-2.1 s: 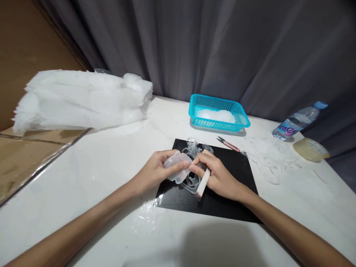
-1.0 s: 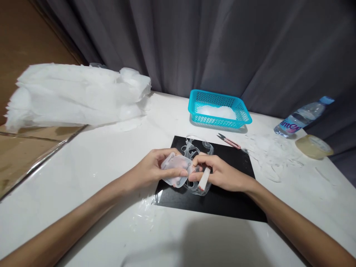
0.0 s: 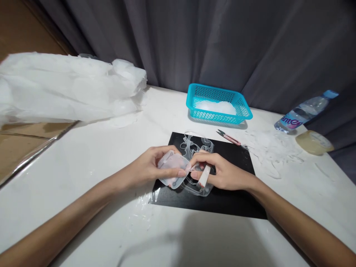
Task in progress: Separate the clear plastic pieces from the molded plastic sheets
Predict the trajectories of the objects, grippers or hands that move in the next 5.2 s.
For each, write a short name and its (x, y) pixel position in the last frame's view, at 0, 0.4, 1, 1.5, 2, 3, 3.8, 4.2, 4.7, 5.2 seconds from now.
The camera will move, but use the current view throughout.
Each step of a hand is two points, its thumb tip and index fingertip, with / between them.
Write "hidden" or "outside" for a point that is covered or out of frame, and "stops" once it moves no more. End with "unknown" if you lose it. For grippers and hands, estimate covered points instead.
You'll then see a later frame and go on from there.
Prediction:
white-handled craft knife: (205, 175) (198, 179) (213, 190) (204, 211) (244, 155) (222, 198) (244, 198) (242, 191) (242, 190) (235, 206)
clear plastic piece: (174, 169) (172, 174) (170, 169) (170, 171) (227, 154) hidden hidden hidden hidden hidden
clear plastic piece: hidden hidden hidden hidden (204, 169) (205, 171) (207, 174) (210, 165) stops
tangle of clear plastic trimmings: (196, 157) (195, 159) (194, 153) (197, 150) (197, 150) (197, 150) (200, 153) (198, 150) stops
left hand: (186, 174)/(180, 168) (183, 170)/(176, 175) (180, 167)/(177, 167) (178, 170)/(179, 171) (190, 175)/(194, 172) (195, 184)/(203, 180) (198, 203)/(208, 192) (201, 203)/(207, 182) (203, 200)/(211, 181) (205, 200)/(208, 184)
right hand: (192, 176)/(190, 176) (190, 170)/(193, 176) (187, 169)/(187, 167) (194, 170)/(186, 169) (242, 149)/(241, 151) (217, 179)/(219, 184) (217, 194)/(215, 193) (215, 185)/(214, 185) (216, 182)/(215, 182) (216, 183)/(215, 191)

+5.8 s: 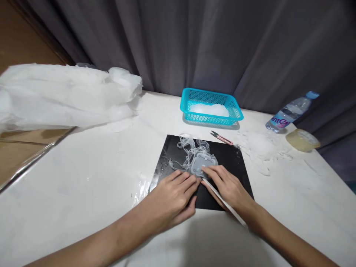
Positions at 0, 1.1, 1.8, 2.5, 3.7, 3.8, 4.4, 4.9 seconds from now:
white-handled craft knife: (222, 200) hidden (260, 192) (213, 197) (250, 159) (282, 144) (225, 192) (220, 207)
clear plastic piece: (204, 165) (180, 183) (189, 174) (187, 182) (175, 179) (175, 180) (180, 179) (182, 182)
tangle of clear plastic trimmings: (190, 151) (211, 148) (208, 165) (208, 158) (229, 156) (255, 147) (262, 154) (262, 154)
left hand: (197, 194)/(202, 183) (186, 188)/(181, 192) (198, 176)/(187, 175) (199, 176)/(187, 185) (178, 168)/(182, 176) (178, 168)/(182, 176) (177, 161)/(189, 168) (176, 158)/(192, 172)

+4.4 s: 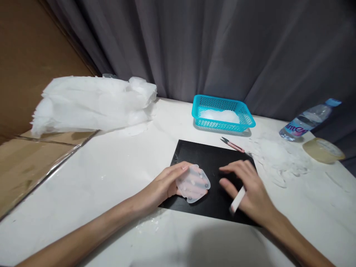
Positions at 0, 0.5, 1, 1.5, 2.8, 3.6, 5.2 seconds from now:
white-handled craft knife: (238, 200) (233, 216) (225, 223) (217, 218) (236, 161) (233, 180) (243, 173)
molded clear plastic sheet: hidden hidden hidden hidden hidden (95, 97) (191, 184)
left hand: (191, 165)/(202, 173) (190, 163)/(205, 177) (181, 153)/(204, 171) (173, 148)/(205, 171) (153, 136)/(154, 139) (106, 98)/(101, 91) unknown
right hand: (223, 178)/(223, 172) (219, 185)/(213, 184) (206, 204)/(210, 181) (205, 196)/(207, 178) (241, 156)/(235, 157) (240, 173)/(229, 167) (234, 171)/(225, 163)

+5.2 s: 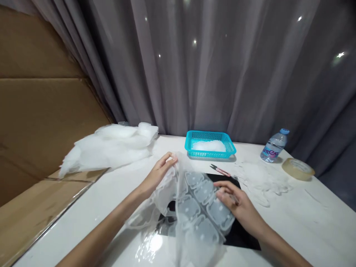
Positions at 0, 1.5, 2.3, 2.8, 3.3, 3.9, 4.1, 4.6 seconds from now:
white-handled craft knife: (231, 196) (227, 173) (227, 182) (219, 187) (221, 198) stops
molded clear plastic sheet: (186, 208) (195, 202) (196, 195) (193, 194) (192, 196) (191, 196) (191, 196) (194, 197)
pink thread snips: (221, 171) (221, 171) (221, 171) (221, 171) (223, 171) (229, 177) (227, 202) (214, 212)
right hand: (218, 193)/(214, 188) (234, 175)/(228, 171) (229, 176)/(229, 177) (225, 190)/(225, 190) (229, 174)/(230, 173) (239, 181)/(237, 181) (229, 205)/(237, 209) (219, 226)/(220, 213)

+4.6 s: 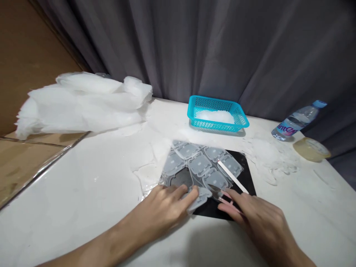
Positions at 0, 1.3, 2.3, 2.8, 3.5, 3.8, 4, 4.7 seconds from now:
left hand: (176, 202)/(194, 192) (187, 210)/(198, 201) (184, 210)/(198, 201) (182, 209)/(198, 200) (183, 204)/(195, 198) (183, 209)/(197, 202) (182, 209)/(197, 202) (185, 211)/(196, 202)
right hand: (224, 206)/(225, 191) (223, 205)/(207, 182) (223, 206)/(207, 182) (219, 211)/(211, 186) (217, 208)/(210, 186) (214, 200)/(202, 181) (214, 202)/(202, 182) (203, 193)/(197, 175)

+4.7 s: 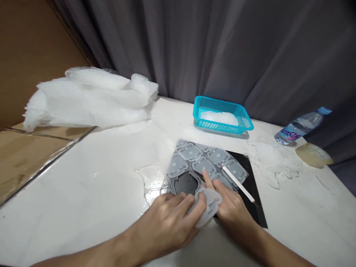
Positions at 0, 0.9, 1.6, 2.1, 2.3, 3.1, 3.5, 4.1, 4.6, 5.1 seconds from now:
molded clear plastic sheet: (197, 174) (195, 175) (192, 176) (193, 176) (194, 175) (193, 176) (193, 177) (191, 178) stops
left hand: (194, 208)/(203, 200) (200, 222)/(204, 205) (202, 228)/(205, 209) (201, 224)/(204, 212) (194, 232)/(194, 229) (199, 236)/(201, 229) (199, 232)/(201, 228) (201, 240)/(200, 229) (205, 249)/(199, 236) (202, 243)/(197, 248)
right hand: (208, 192)/(203, 173) (207, 194)/(205, 175) (202, 192)/(195, 174) (201, 191)/(194, 170) (200, 188)/(193, 170) (202, 188)/(191, 168) (200, 188)/(194, 171) (197, 186)/(191, 167) (196, 182)/(185, 164) (195, 180)/(187, 164)

